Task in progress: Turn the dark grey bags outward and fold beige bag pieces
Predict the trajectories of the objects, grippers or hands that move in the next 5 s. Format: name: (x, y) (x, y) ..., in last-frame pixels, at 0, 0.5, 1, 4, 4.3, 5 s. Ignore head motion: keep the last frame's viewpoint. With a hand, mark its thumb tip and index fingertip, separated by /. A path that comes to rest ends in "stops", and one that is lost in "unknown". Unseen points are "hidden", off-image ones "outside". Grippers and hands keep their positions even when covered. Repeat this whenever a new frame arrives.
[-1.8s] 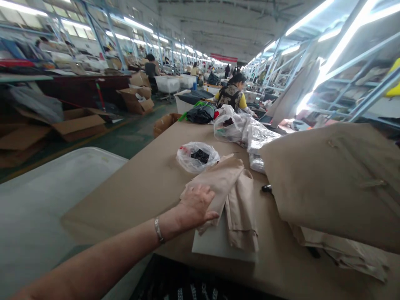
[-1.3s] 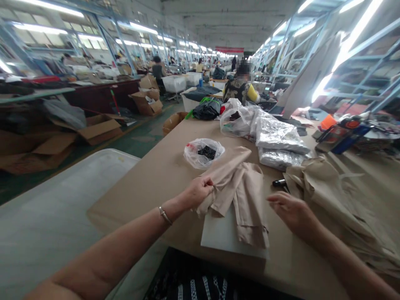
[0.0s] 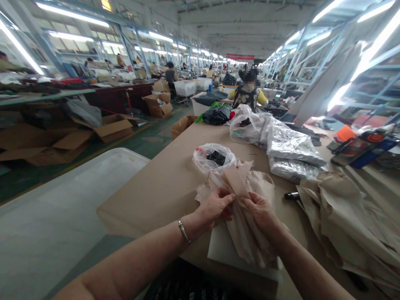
beige fabric bag piece: (244, 212) (236, 203) (238, 197) hidden (361, 217) (361, 217)
beige fabric bag piece: hidden hidden hidden (225, 195) (230, 191) (238, 205)
left hand: (236, 193)/(230, 195) (220, 211)/(219, 207) (238, 199)/(231, 201) (213, 186)/(210, 187) (224, 204)/(220, 200) (226, 223)/(227, 226)
right hand: (241, 196)/(236, 196) (228, 217)/(224, 210) (239, 199)/(234, 197) unknown

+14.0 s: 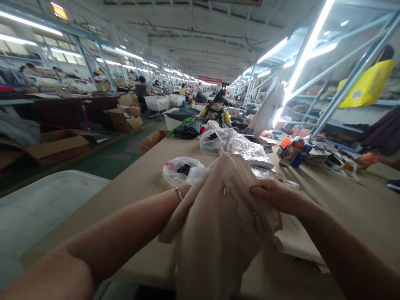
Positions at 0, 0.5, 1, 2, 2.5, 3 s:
beige fabric bag piece: (219, 221) (244, 226) (303, 216) stops
right hand: (249, 189)/(248, 200) (251, 202)/(263, 211) (345, 183)/(348, 177) (293, 262)/(290, 251) (365, 271)/(363, 273) (384, 263)/(367, 262)

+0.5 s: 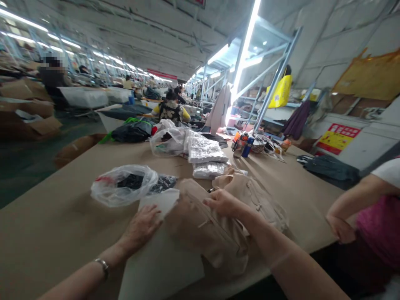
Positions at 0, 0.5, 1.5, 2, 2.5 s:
beige fabric bag piece: (203, 225) (250, 198) stops
right hand: (203, 201)/(215, 207) (272, 164)/(274, 159) (246, 241)/(244, 232) (289, 225)/(288, 227) (297, 214)/(290, 217)

